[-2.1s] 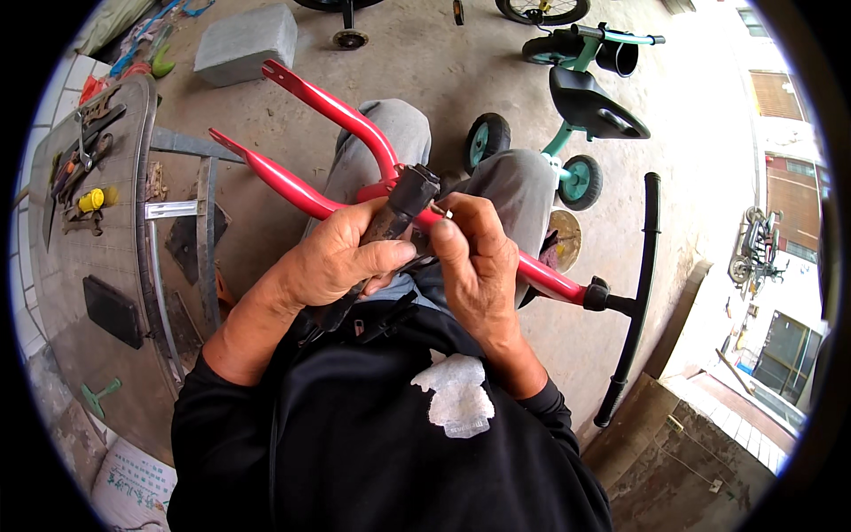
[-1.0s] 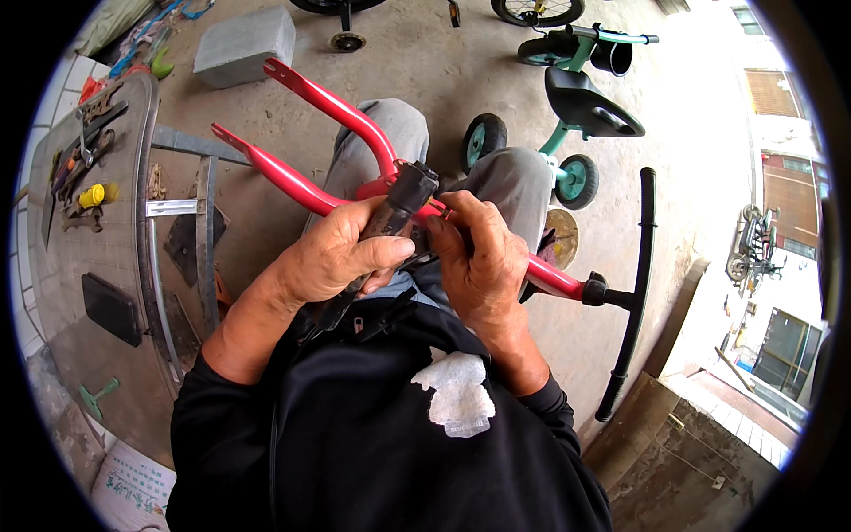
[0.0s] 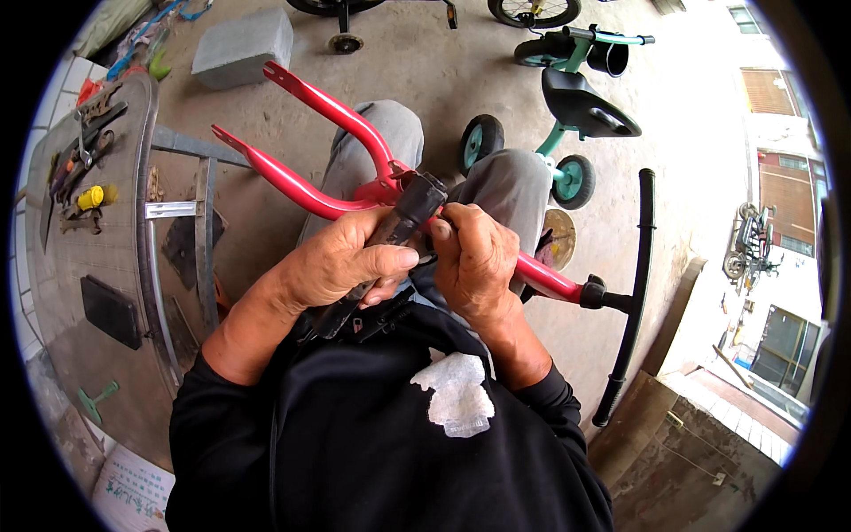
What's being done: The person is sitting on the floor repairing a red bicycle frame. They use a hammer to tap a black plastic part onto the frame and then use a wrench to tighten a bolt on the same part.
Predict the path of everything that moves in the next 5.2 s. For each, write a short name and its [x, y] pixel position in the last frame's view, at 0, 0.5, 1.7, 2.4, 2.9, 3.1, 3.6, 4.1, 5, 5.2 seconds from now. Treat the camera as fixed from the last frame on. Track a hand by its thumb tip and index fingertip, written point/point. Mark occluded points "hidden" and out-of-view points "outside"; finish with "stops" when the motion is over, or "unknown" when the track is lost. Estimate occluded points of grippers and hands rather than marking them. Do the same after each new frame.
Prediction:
black rusty seat post with plastic sleeve: [392, 233] [388, 225] [381, 221] [391, 221] [392, 229] [393, 227] [420, 232] [429, 233] [381, 215] [380, 223]
small metal bolt: hidden hidden hidden hidden [437, 210] hidden hidden hidden [433, 167] [435, 178]
left hand: [416, 255]/[432, 239] [414, 245]/[419, 217] [409, 241]/[408, 231] [412, 243]/[414, 211] [418, 249]/[414, 245] [419, 250]/[413, 242] [428, 255]/[419, 208] [445, 259]/[437, 223] [379, 174]/[413, 189] [378, 181]/[413, 201]
right hand: [437, 216]/[443, 214] [452, 196]/[424, 238] [418, 209]/[430, 195] [448, 193]/[428, 227] [440, 206]/[439, 215] [444, 203]/[432, 226] [457, 185]/[432, 213] [455, 190]/[434, 211] [451, 196]/[438, 205] [434, 199]/[447, 186]

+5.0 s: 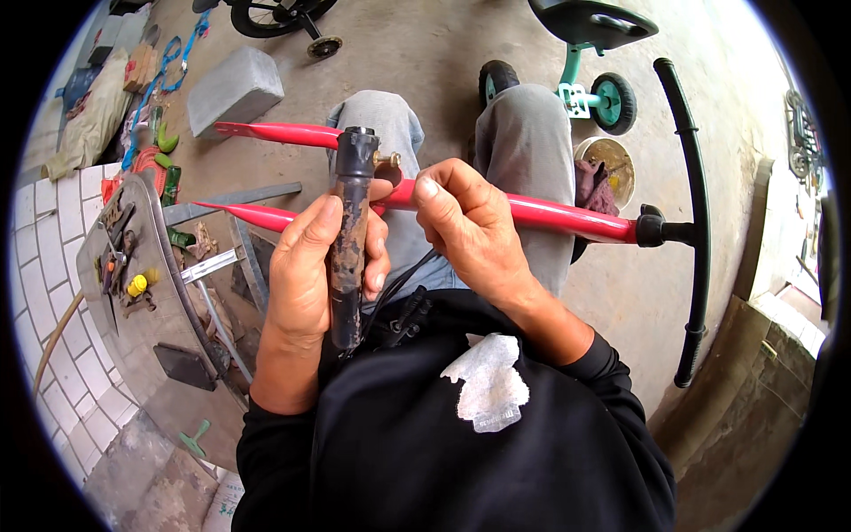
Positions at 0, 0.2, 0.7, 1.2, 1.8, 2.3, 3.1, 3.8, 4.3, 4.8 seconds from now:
black rusty seat post with plastic sleeve: [350, 233] [351, 241] [361, 253] [373, 226] [428, 236] [411, 224] [249, 234] [283, 225] [312, 208] [316, 206]
small metal bolt: [388, 161] [396, 172] [405, 180] hidden hidden hidden [261, 158] [290, 162] [324, 141] [326, 132]
left hand: [325, 197]/[381, 189] [327, 204]/[386, 202] [339, 214]/[394, 225] [369, 238]/[392, 212] [418, 266]/[408, 194] [399, 261]/[391, 191] [239, 212]/[255, 183] [257, 200]/[290, 190] [291, 173]/[320, 170] [297, 158]/[324, 160]
right hand: [420, 184]/[417, 196] [403, 195]/[414, 174] [392, 199]/[425, 197] [409, 180]/[419, 211] [465, 169]/[437, 209] [438, 179]/[436, 228] [506, 173]/[500, 188] [511, 256]/[512, 267] [586, 230]/[584, 234] [538, 229]/[537, 228]

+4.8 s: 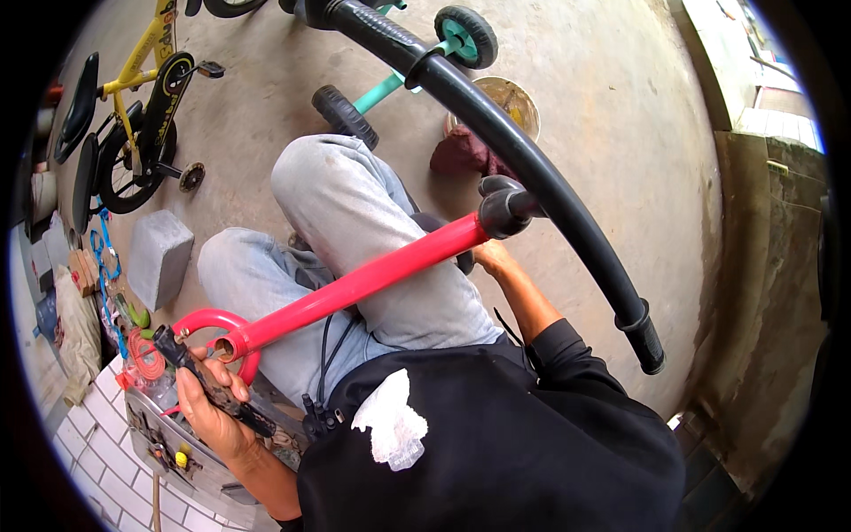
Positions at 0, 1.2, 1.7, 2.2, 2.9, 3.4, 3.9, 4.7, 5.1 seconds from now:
black rusty seat post with plastic sleeve: [213, 386] [215, 376] [212, 368] [215, 367] [218, 376] [221, 402] [217, 408] [231, 423] [227, 418]
red bicycle frame with black handlebar: [339, 294] [339, 294] [339, 294] [339, 294] [339, 294] [339, 294] [339, 294] [338, 325] [346, 318]
small metal bolt: [183, 332] hidden hidden hidden [212, 332] [209, 376] [208, 382] hidden hidden
maroon rag: [463, 152] [485, 145] [488, 193] [506, 182] [471, 136] [484, 138] stops
left hand: [179, 369]/[198, 349] [177, 354]/[198, 333] [177, 352]/[197, 331] [183, 353]/[200, 330] [216, 373]/[225, 349] [231, 396]/[227, 393] [222, 393]/[209, 387] [240, 406]/[225, 400] [236, 402]/[221, 397]
right hand: [453, 225]/[455, 219] [489, 143]/[507, 129] [503, 198]/[506, 199] [519, 185]/[523, 186] [515, 148]/[521, 142] [495, 145]/[490, 143] [501, 157]/[475, 161] [478, 208]/[441, 247] [466, 208]/[440, 220]

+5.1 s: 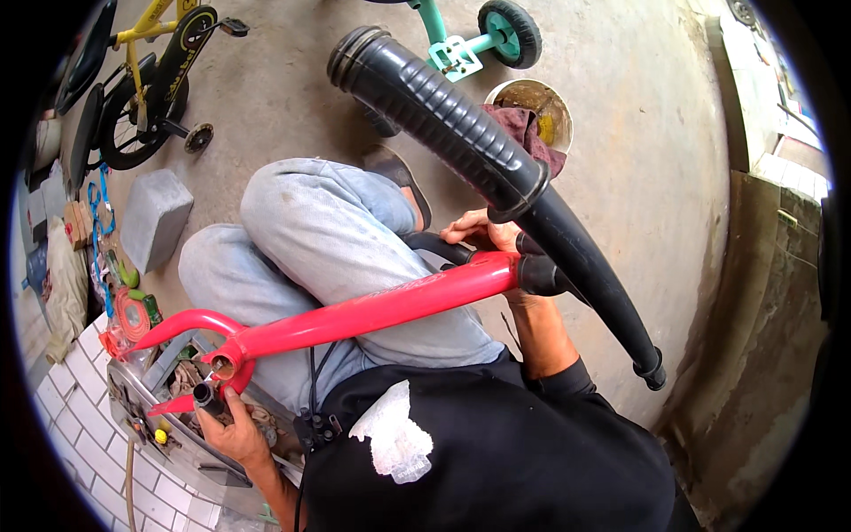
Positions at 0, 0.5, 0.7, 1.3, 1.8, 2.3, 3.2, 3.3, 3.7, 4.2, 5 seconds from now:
black rusty seat post with plastic sleeve: [214, 406] [228, 395] [243, 388] [239, 380] [194, 369] [219, 348] [263, 417] [267, 419] [242, 419] [242, 438] [217, 332]
red bicycle frame with black handlebar: [352, 317] [342, 314] [345, 306] [337, 286] [298, 225] [331, 222] [341, 276] [345, 283] [345, 271] [321, 303] [314, 250]
small metal bolt: hidden hidden hidden hidden hidden hidden hidden hidden [250, 398] [240, 416] hidden
left hand: [225, 390]/[209, 383] [237, 387]/[215, 373] [251, 385]/[227, 367] [249, 377]/[224, 367] [211, 361]/[179, 351] [230, 347]/[199, 331] [275, 421]/[249, 413] [273, 419]/[248, 408] [263, 420]/[249, 400] [239, 424]/[222, 423] [216, 329]/[192, 342]
right hand: [496, 221]/[464, 227] [505, 224]/[463, 231] [503, 220]/[462, 234] [527, 197]/[483, 215] [582, 142]/[549, 133] [575, 142]/[550, 142] [478, 160]/[459, 176] [484, 161]/[464, 174] [501, 181]/[486, 187] [415, 311]/[410, 296] [386, 290]/[392, 286]

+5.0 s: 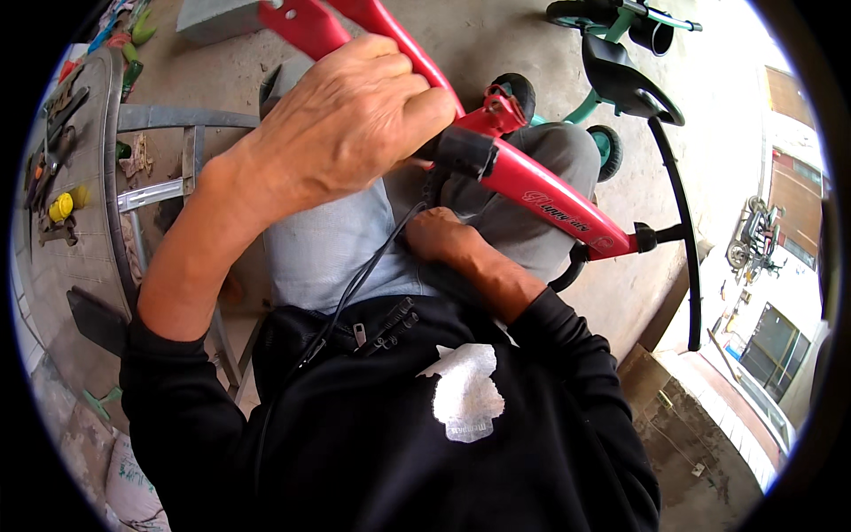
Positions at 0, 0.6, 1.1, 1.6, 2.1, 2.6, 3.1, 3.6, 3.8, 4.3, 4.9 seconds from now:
black rusty seat post with plastic sleeve: [445, 146] [441, 126] [404, 102] [412, 99] [420, 102] [381, 231] [302, 274] [270, 186] [291, 184] [300, 198] [355, 206]
red bicycle frame with black handlebar: [521, 177] [521, 166] [523, 164] [532, 159] [529, 158] [533, 177] [471, 231] [466, 234] [478, 254] stops
small metal bolt: hidden hidden [471, 105] [473, 105] [473, 115] [437, 209] [387, 180] [330, 149] [355, 136] [359, 108] [408, 129]
flat multi-hole wrench: hidden hidden hidden [420, 168] [416, 159] [434, 175] [461, 202] [519, 261] [524, 179] [521, 163] [460, 204]
left hand: [396, 138]/[412, 122] [423, 104]/[416, 103] [435, 110]/[430, 96] [450, 112]/[432, 93] [443, 119]/[435, 91] [400, 195]/[380, 171] [331, 272]/[300, 254] [336, 198]/[305, 176] [348, 182]/[325, 178] [317, 127]/[327, 161] [335, 137]/[372, 160]
right hand: [422, 241]/[423, 242] [422, 191]/[422, 190] [408, 162]/[411, 162] [403, 158]/[408, 159] [404, 162]/[410, 164] [402, 169]/[411, 166] [439, 226]/[438, 220] [521, 268]/[517, 286] [524, 198]/[533, 210] [521, 176]/[519, 192] [475, 204]/[461, 238]

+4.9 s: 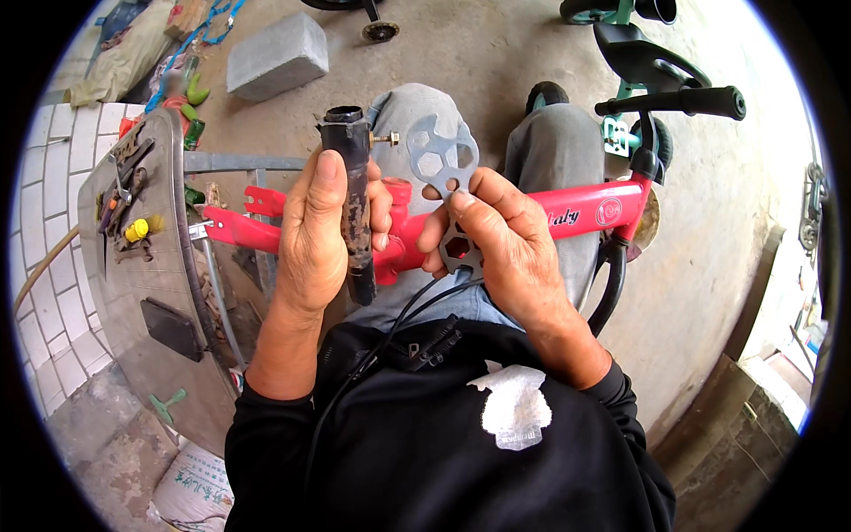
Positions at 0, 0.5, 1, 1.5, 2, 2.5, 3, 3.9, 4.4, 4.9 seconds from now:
black rusty seat post with plastic sleeve: [354, 206] [359, 204] [360, 206] [362, 206] [363, 205] [356, 200] [360, 202] [372, 207] stops
flat multi-hole wrench: [452, 196] [485, 175] [478, 196] [479, 178] [482, 180] [460, 193] [467, 206] [449, 196] [432, 200] [427, 200]
left hand: [320, 153]/[371, 170] [328, 149]/[378, 175] [328, 150]/[379, 177] [330, 148]/[380, 174] [332, 148]/[382, 175] [323, 143]/[374, 170] [330, 155]/[373, 169] [362, 179]/[380, 179] [354, 168]/[374, 178] [358, 164]/[376, 180]
right hand: [461, 192]/[455, 225] [471, 172]/[466, 171] [468, 172]/[451, 178] [473, 164]/[463, 174] [500, 161]/[498, 159] [492, 199]/[474, 180] [491, 218]/[470, 196] [472, 230]/[462, 177] [440, 242]/[443, 181] [428, 249]/[442, 186]

